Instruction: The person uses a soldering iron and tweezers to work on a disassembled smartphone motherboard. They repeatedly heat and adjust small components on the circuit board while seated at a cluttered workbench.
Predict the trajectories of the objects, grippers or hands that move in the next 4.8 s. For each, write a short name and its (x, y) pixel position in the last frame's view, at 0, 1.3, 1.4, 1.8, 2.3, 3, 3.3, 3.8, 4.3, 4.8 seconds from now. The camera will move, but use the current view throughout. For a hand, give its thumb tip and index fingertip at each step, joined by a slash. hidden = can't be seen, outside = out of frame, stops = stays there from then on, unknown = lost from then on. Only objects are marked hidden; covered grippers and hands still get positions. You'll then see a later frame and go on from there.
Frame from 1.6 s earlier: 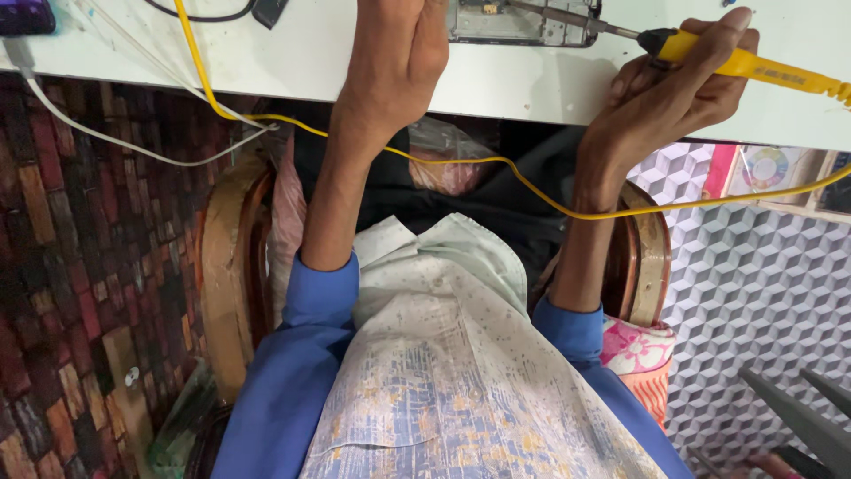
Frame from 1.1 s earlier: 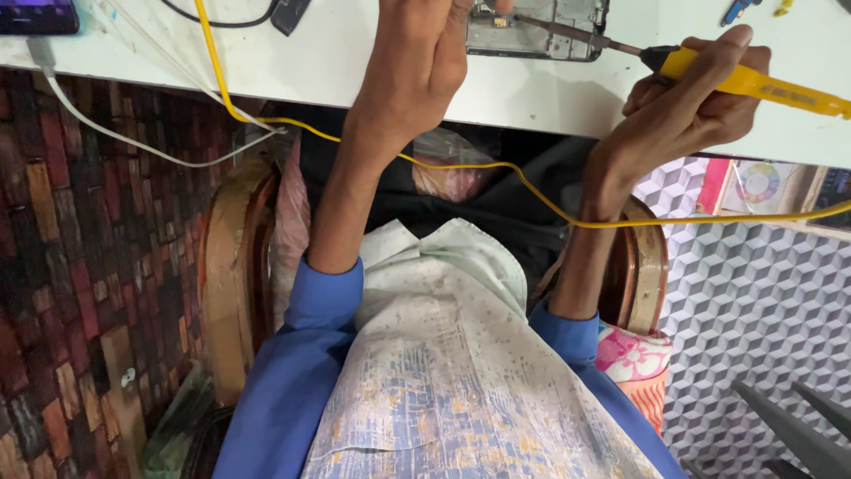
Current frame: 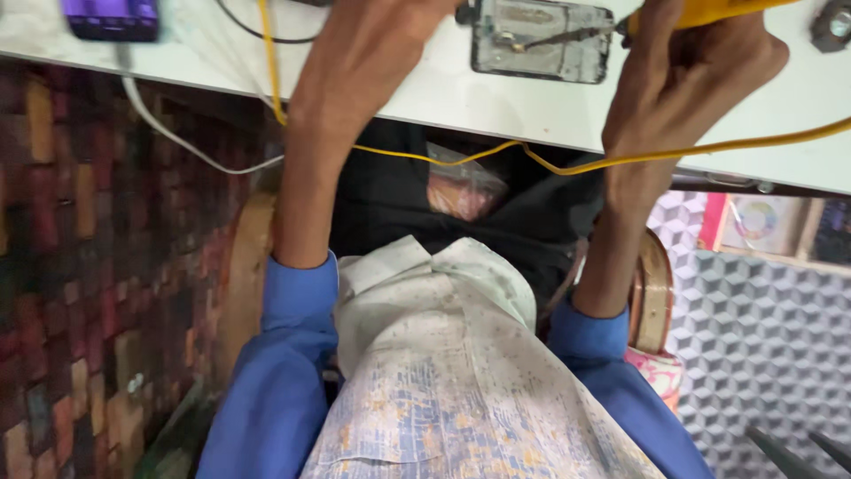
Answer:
yellow soldering iron: (665, 13) (665, 12) (664, 12) (660, 11) (666, 4) (761, 3) (760, 2) (755, 15) (738, 10) outside
right hand: outside/(661, 36) outside/(660, 14) outside/(663, 18) outside/(664, 10) outside (809, 3)/(776, 17) (798, 4)/(769, 15) (789, 26)/outside (766, 22)/(733, 19) outside/(715, 1)

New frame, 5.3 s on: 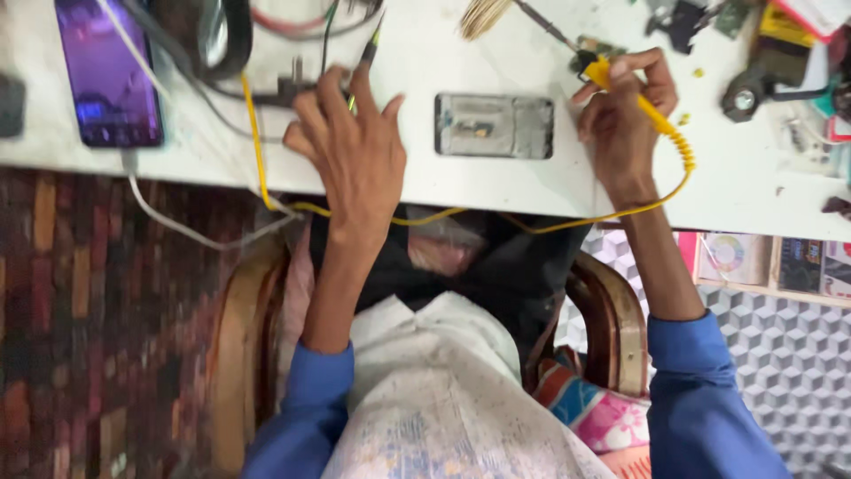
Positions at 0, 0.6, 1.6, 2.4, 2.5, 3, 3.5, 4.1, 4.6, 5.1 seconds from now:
yellow soldering iron: (601, 73) (578, 64) (556, 75) (557, 72) (554, 73) (567, 68) (627, 126) (664, 139) (645, 138) (648, 157)
black and green precision screwdriver: (363, 72) (363, 72) (398, 77) (346, 131) (367, 124) (415, 50) (393, 77) (445, 81) (438, 82) (470, 70)
left hand: (398, 103)/(365, 72) (377, 75)/(367, 68) (388, 81)/(383, 70) (316, 144)/(316, 124) (348, 136)/(342, 117) (403, 60)/(396, 26) (401, 89)/(400, 78) (453, 89)/(451, 76) (442, 78)/(451, 80) (467, 70)/(483, 58)
right hand: (618, 66)/(617, 74) (592, 42)/(596, 62) (562, 75)/(565, 82) (559, 70)/(563, 81) (557, 70)/(562, 81) (577, 61)/(578, 77) (616, 139)/(633, 123) (705, 138)/(674, 133) (687, 143)/(656, 130) (691, 159)/(658, 157)

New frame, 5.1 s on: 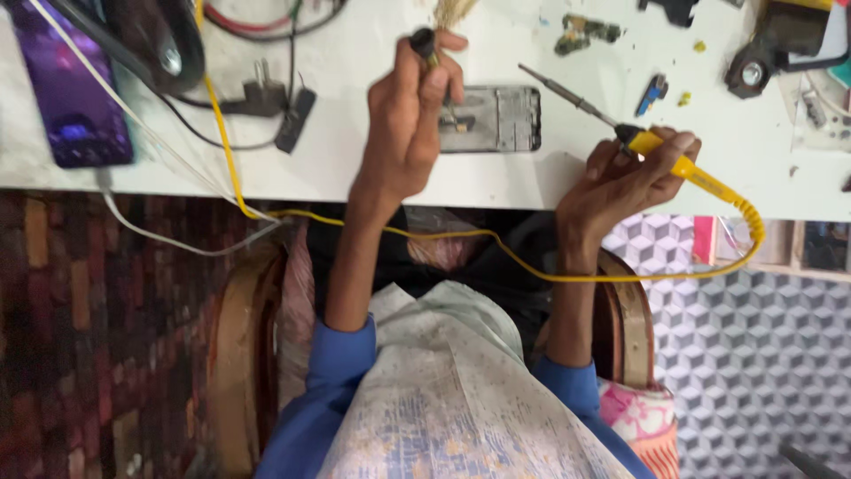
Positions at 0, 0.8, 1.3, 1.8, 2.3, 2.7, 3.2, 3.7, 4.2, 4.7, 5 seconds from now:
yellow soldering iron: (646, 142) (646, 143) (643, 150) (615, 157) (602, 156) (629, 151) (632, 155) (640, 164) (638, 160) (626, 129) (615, 143)
black and green precision screwdriver: (433, 67) (425, 103) (430, 98) (426, 101) (406, 104) (425, 89) (411, 93) (412, 109) (416, 98) (447, 80) (450, 62)
left hand: (437, 65)/(456, 50) (435, 87)/(444, 90) (435, 87)/(445, 97) (428, 111)/(436, 95) (410, 105)/(427, 99) (422, 83)/(445, 86) (416, 79)/(433, 93) (419, 97)/(440, 108) (426, 95)/(438, 107) (438, 84)/(461, 69) (439, 61)/(460, 59)
right hand: (693, 143)/(657, 141) (697, 137)/(652, 136) (692, 139)/(649, 148) (656, 138)/(633, 150) (647, 145)/(619, 154) (676, 141)/(640, 147) (678, 141)/(645, 149) (681, 154)/(649, 165) (682, 152)/(648, 169) (672, 109)/(639, 129) (666, 124)/(641, 141)

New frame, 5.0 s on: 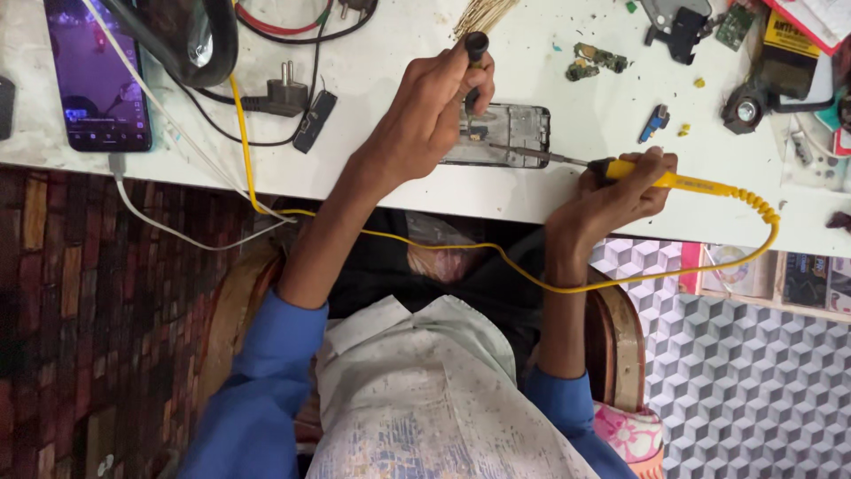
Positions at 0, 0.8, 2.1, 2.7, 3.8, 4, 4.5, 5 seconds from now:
yellow soldering iron: (620, 169) (616, 160) (614, 161) (601, 146) (581, 136) (626, 143) (607, 70) (591, 69)
black and green precision screwdriver: (472, 80) (460, 77) (456, 76) (463, 80) (463, 74) (454, 75) (447, 89) (439, 90)
left hand: (462, 78)/(482, 77) (449, 84)/(466, 83) (453, 77)/(463, 81) (455, 82)/(479, 47) (455, 76)/(470, 73) (450, 74)/(464, 72) (439, 98)/(457, 92) (439, 92)/(452, 98)
right hand: (669, 154)/(644, 168) (661, 142)/(627, 159) (655, 146)/(632, 163) (649, 111)/(620, 148) (578, 100)/(566, 144) (662, 111)/(642, 133) (626, 56)/(636, 69) (599, 67)/(611, 77)

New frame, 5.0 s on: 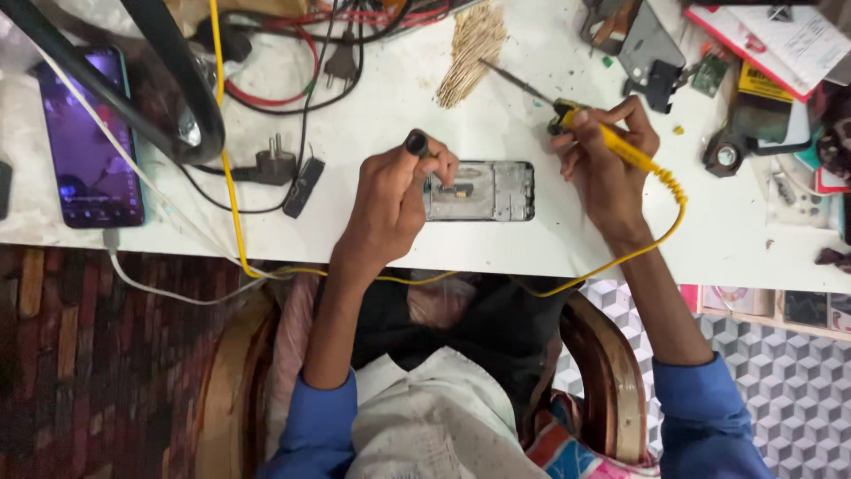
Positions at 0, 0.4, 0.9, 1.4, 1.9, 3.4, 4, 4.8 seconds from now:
yellow soldering iron: (574, 120) (566, 120) (569, 125) (647, 173) (639, 203) (589, 198) (595, 197) (640, 194)
right hand: (582, 119)/(594, 127) (573, 120)/(586, 128) (576, 115)/(591, 129) (643, 176)/(659, 158) (669, 186)/(646, 200) (615, 186)/(596, 192) (618, 186)/(606, 194) (673, 180)/(652, 198)

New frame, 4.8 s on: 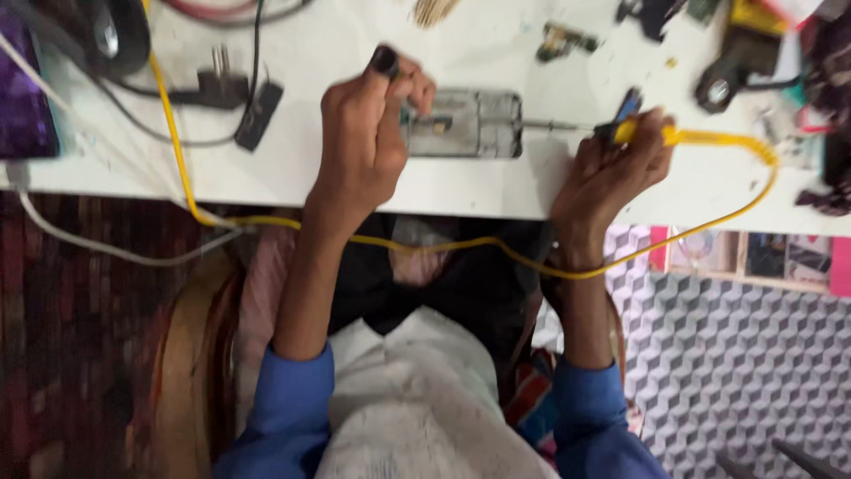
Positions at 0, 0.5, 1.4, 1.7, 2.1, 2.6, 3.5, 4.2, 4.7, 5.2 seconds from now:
yellow soldering iron: (626, 132) (604, 136) (598, 135) (595, 133) (580, 136) (571, 97) (591, 31) (570, 66) (576, 52) (572, 59)
black and green precision screwdriver: (396, 80) (409, 81) (411, 78) (411, 73) (413, 74) (416, 70) (411, 72) (401, 86) stops
left hand: (394, 83)/(413, 89) (400, 83)/(426, 54) (402, 79)/(424, 68) (406, 71)/(429, 31) (407, 69)/(425, 61) (404, 74)/(420, 40) (402, 80)/(420, 74) (401, 77)/(411, 92) (401, 82)/(408, 95) (404, 84)/(418, 88)
right hand: (661, 113)/(638, 135) (649, 122)/(616, 137) (640, 123)/(608, 133) (634, 115)/(607, 126) (607, 117)/(596, 123) (587, 66)/(591, 86) (590, 36)/(591, 44) (585, 45)/(591, 74) (576, 44)/(580, 73) (582, 45)/(587, 69)

